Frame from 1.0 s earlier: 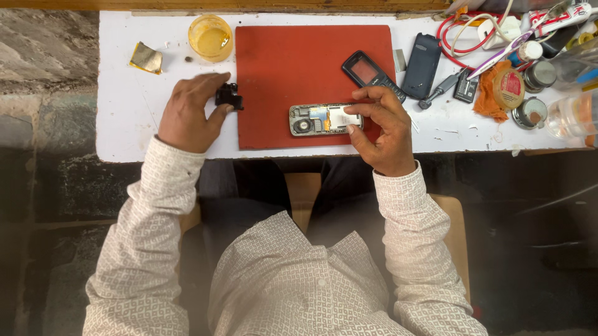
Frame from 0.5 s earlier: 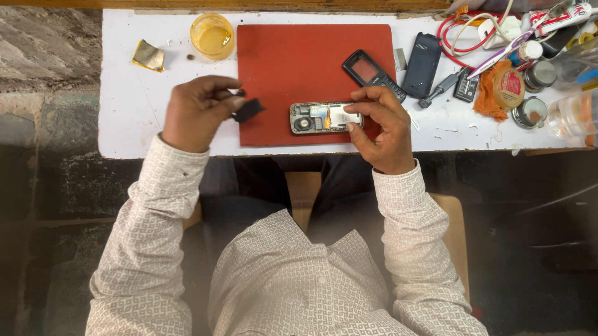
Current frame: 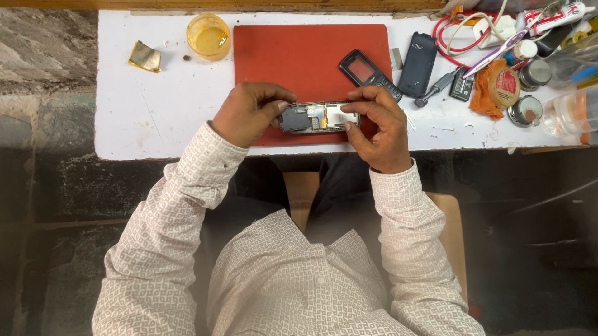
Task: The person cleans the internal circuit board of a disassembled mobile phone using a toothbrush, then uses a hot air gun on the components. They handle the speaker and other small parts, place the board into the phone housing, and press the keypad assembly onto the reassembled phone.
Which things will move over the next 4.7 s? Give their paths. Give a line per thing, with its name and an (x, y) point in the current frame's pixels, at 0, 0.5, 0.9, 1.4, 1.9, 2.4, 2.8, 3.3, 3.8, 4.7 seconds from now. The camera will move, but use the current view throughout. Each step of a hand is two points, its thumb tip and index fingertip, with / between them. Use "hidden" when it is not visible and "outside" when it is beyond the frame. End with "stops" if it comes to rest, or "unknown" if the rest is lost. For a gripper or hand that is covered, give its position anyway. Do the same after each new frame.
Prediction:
small black plastic speaker cover: (294, 119) (288, 105) (291, 118) (298, 131) (298, 119) (298, 117) (303, 117) stops
left hand: (283, 105)/(292, 96) (277, 123)/(282, 94) (274, 125)/(286, 96) (287, 125)/(289, 108) (298, 133)/(290, 104) (297, 129)/(292, 99) (301, 132)/(296, 100) (300, 130)/(299, 99) (294, 130)/(303, 113) (294, 131)/(297, 113)
right hand: (348, 122)/(346, 110) (347, 123)/(345, 110) (348, 122)/(348, 109) (314, 137)/(320, 118) (314, 124)/(314, 115) (359, 117)/(371, 96) (350, 119)/(358, 103) (348, 120)/(356, 105) stops

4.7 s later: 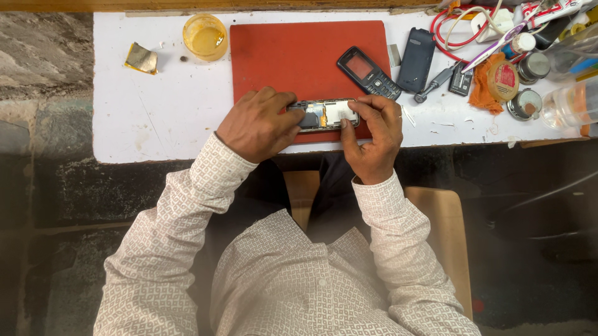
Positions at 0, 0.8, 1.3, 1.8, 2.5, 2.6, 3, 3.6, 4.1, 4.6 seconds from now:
opened phone body with circuit board: (323, 115) (322, 115) (322, 116) (323, 116) (323, 116) (324, 115) (314, 114) (312, 114) (316, 115) (308, 114)
right hand: (344, 119)/(351, 104) (343, 120)/(350, 107) (344, 119)/(349, 107) (344, 120)/(349, 108) (342, 119)/(347, 107) (342, 121)/(346, 108) (323, 118)/(314, 101) (321, 113)/(314, 103) (322, 117)/(317, 100) (315, 118)/(308, 98)

